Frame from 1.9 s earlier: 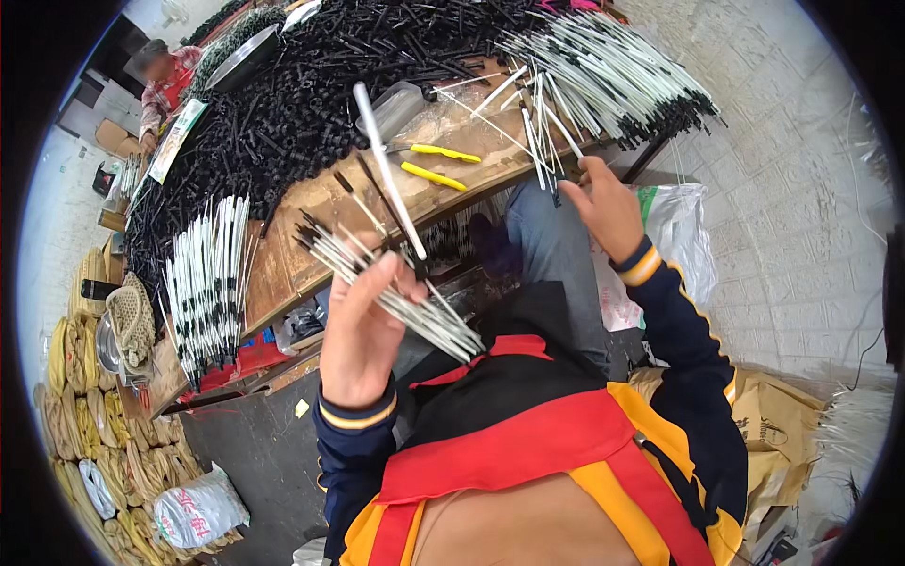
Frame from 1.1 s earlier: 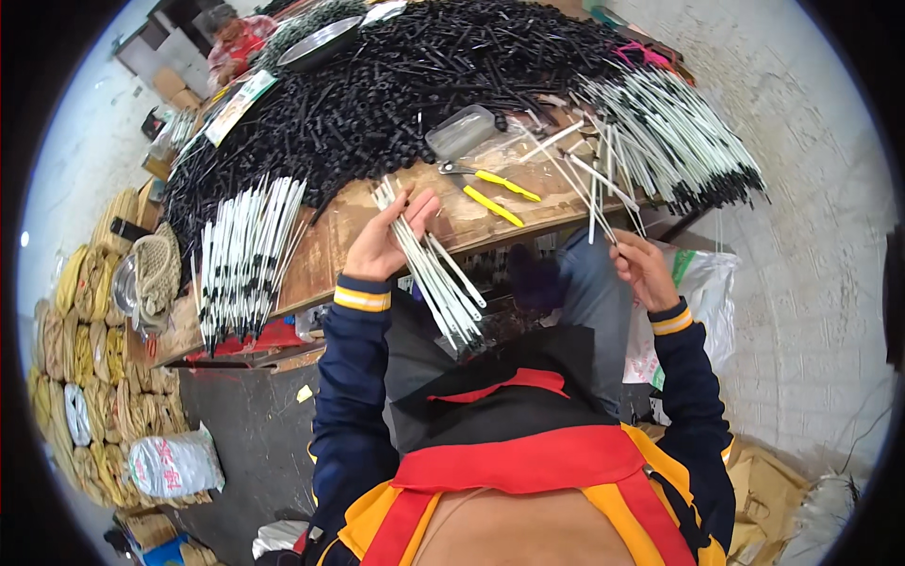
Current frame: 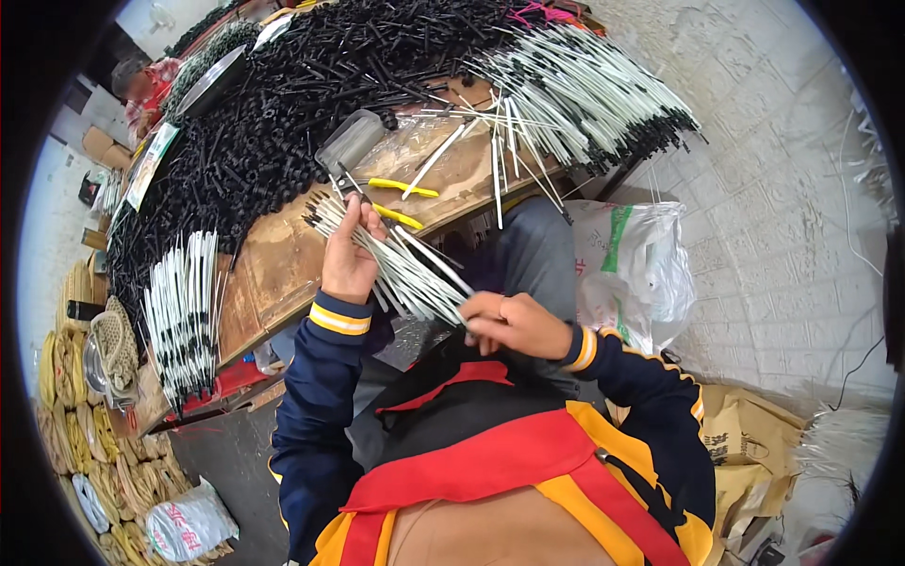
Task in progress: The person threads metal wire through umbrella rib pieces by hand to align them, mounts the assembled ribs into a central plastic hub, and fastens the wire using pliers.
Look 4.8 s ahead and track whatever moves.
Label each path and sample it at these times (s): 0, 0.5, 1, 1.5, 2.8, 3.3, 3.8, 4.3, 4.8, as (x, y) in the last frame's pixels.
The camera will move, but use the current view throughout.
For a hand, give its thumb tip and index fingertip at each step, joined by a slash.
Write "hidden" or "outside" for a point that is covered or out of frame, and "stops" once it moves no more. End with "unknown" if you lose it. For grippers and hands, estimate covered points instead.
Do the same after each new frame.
bundle of white umbrella ribs with black tips: (389, 262) (366, 268) (292, 283) (283, 329) (345, 272) (362, 297) (372, 300) stops
white hinged umbrella rib: (534, 163) (524, 130) (356, 159) (342, 291) hidden hidden hidden hidden hidden
left hand: (354, 202)/(357, 195) (347, 228)/(350, 208) (242, 246)/(246, 220) (250, 284)/(251, 274) (368, 273)/(375, 251) (374, 292)/(386, 273) (384, 296)/(394, 277) stops
right hand: (480, 324)/(469, 315) (561, 185)/(563, 178) (452, 190)/(441, 201) (432, 316)/(438, 320) (357, 134)/(354, 131) (370, 243)/(349, 237) (388, 273)/(360, 261) (391, 277)/(360, 261) (382, 273)/(363, 258)

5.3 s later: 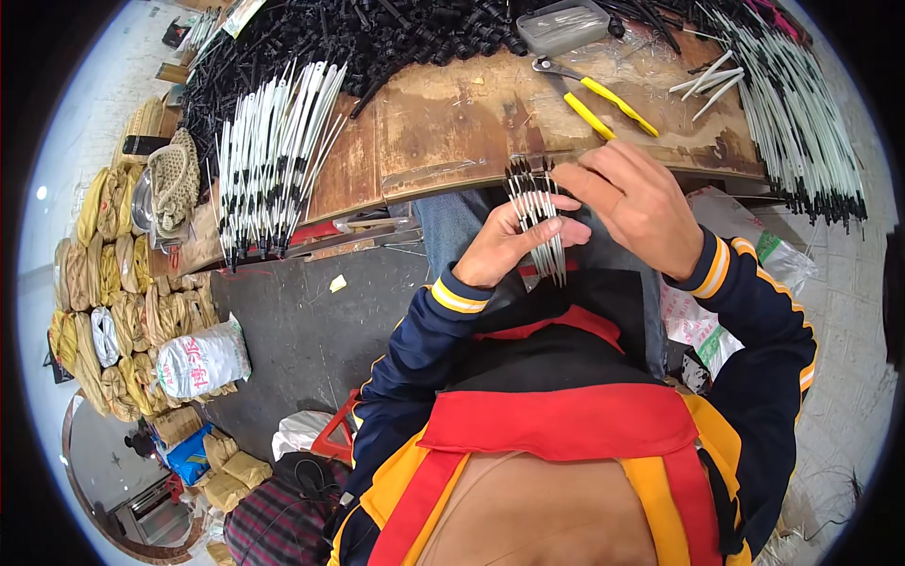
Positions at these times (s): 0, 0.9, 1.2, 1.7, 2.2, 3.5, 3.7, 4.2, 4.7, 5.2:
bundle of white umbrella ribs with black tips: (535, 213) (537, 210) (540, 214) (540, 218) (538, 219) (532, 193) (514, 170) (477, 186) (457, 203) (532, 199)
thin metal wire: (546, 174) (542, 176) (541, 181) (534, 185) (524, 188) (542, 188) hidden hidden hidden hidden
right hand: (589, 203)/(570, 173) (588, 216)/(565, 177) (586, 222)/(560, 182) (581, 218)/(557, 186) (575, 226)/(551, 194) (575, 48)/(561, 31) (568, 22)/(560, 13) (568, 22)/(567, 18) (561, 9)/(553, 0) (555, 6)/outside

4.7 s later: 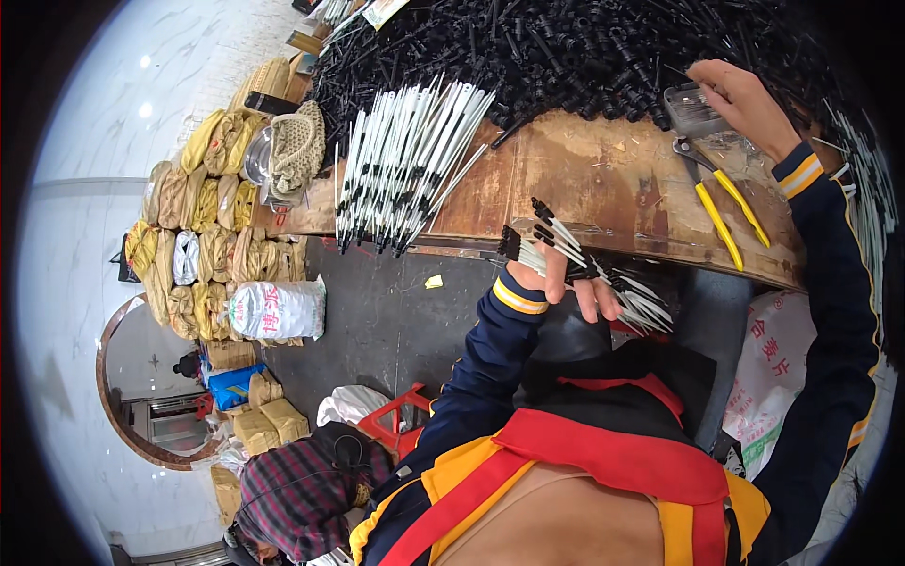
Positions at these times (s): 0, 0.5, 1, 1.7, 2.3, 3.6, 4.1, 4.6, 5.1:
bundle of white umbrella ribs with black tips: (580, 269) (645, 280) (636, 253) (551, 277) (540, 283) (592, 278) (591, 275) (606, 279) (611, 272)
thin metal wire: hidden hidden (598, 251) (470, 261) (466, 267) (532, 254) (537, 254) (561, 257) (569, 255)
thin metal wire: hidden (673, 68) (693, 107) hidden hidden hidden hidden hidden hidden
left hand: (539, 278)/(544, 290) (666, 304)/(682, 298) (659, 289)/(675, 286) (508, 288)/(510, 324) (504, 284)/(508, 331) (548, 277)/(575, 328) (574, 322)/(583, 330) (600, 331)/(617, 337) unknown
right hand: (707, 87)/(699, 75) (702, 83)/(696, 71) (715, 134)/(705, 115) (719, 172)/(708, 156) (713, 165)/(693, 142) (624, 249)/(594, 227) (625, 255)/(596, 231) (647, 262)/(617, 240) (665, 261)/(636, 233)

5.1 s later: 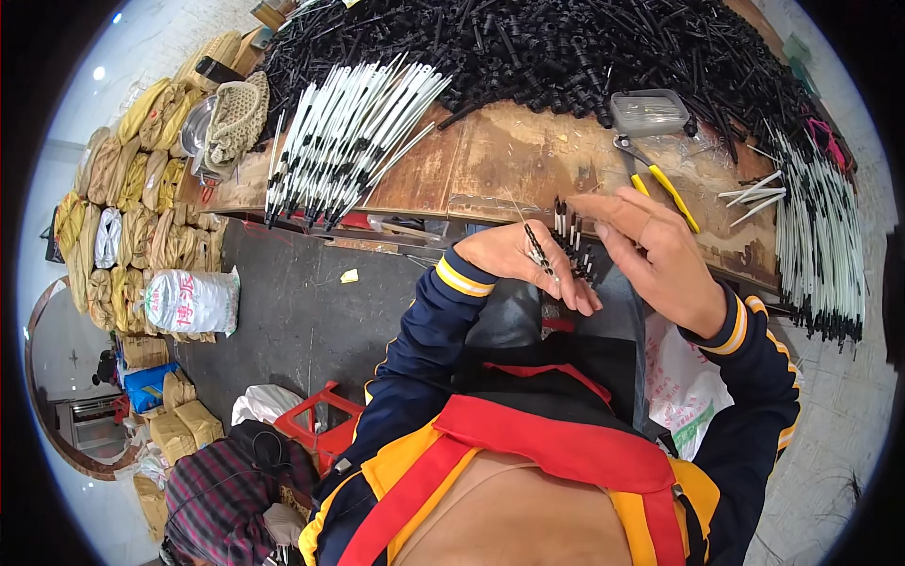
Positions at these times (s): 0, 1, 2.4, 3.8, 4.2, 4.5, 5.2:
bundle of white umbrella ribs with black tips: (552, 244) (560, 233) (509, 260) (500, 266) (527, 263) (561, 256) (581, 234)
thin metal wire: (511, 226) (526, 225) (448, 223) (451, 232) (498, 225) (534, 212) (559, 185)
right hand: (609, 229)/(582, 203) (635, 223)/(620, 203) (560, 209)/(539, 198) (529, 219)/(505, 203) (575, 229)/(541, 195) (609, 239)/(575, 193) (642, 221)/(617, 185)

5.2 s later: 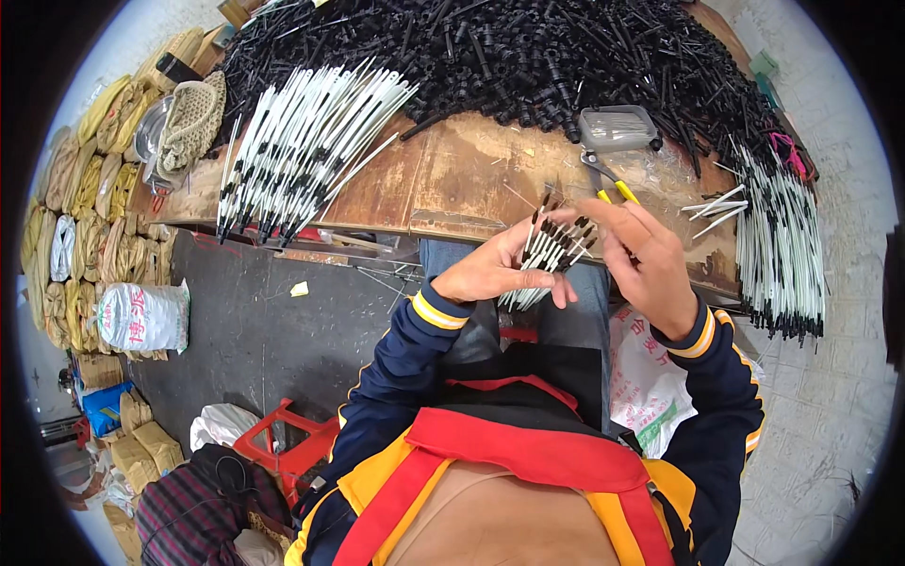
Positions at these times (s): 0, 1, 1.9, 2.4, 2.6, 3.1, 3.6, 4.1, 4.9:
bundle of white umbrella ribs with black tips: (549, 252) (554, 250) (550, 275) (548, 269) (560, 275) (550, 270) (543, 271) (553, 262) (543, 245)
thin metal wire: (526, 202) (524, 220) hidden hidden hidden hidden hidden hidden (520, 248)
left hand: (558, 282)/(573, 219) (561, 281)/(570, 274) (570, 295)/(585, 284) (569, 299)/(581, 291) (569, 297)/(581, 294) (561, 298)/(571, 301) (558, 286)/(571, 284) (577, 275)/(588, 268) (559, 274)/(573, 268)
right hand: (611, 239)/(589, 204) (613, 232)/(602, 211) (644, 178)/(644, 155) (567, 204)/(570, 195) (574, 195)/(583, 186) (583, 202)/(580, 183) (562, 165)/(566, 161) (560, 161)/(557, 155) (613, 227)/(602, 206)

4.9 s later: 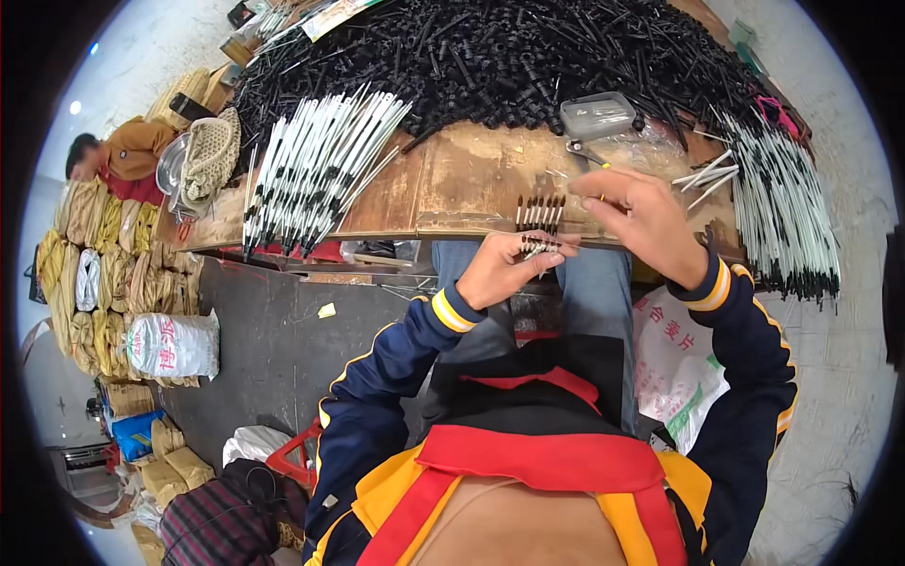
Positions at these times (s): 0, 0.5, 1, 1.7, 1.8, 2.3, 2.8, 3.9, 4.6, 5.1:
bundle of white umbrella ribs with black tips: (537, 231) (527, 226) (527, 226) (528, 226) (532, 228) (539, 227) (539, 226) (553, 233) stops
thin metal wire: (516, 236) (493, 219) (493, 219) (494, 221) (496, 220) (501, 215) (501, 215) (516, 219) stops
thin metal wire: (568, 195) (551, 189) (541, 185) (548, 189) (550, 190) (563, 189) stops
right hand: (595, 201)/(582, 183) (593, 213)/(567, 184) (587, 225)/(559, 185) (590, 213)/(568, 183) (593, 214)/(571, 184) (600, 218)/(584, 184) (597, 221)/(583, 183) (607, 224)/(587, 192) (605, 226)/(588, 190) (606, 218)/(587, 190)

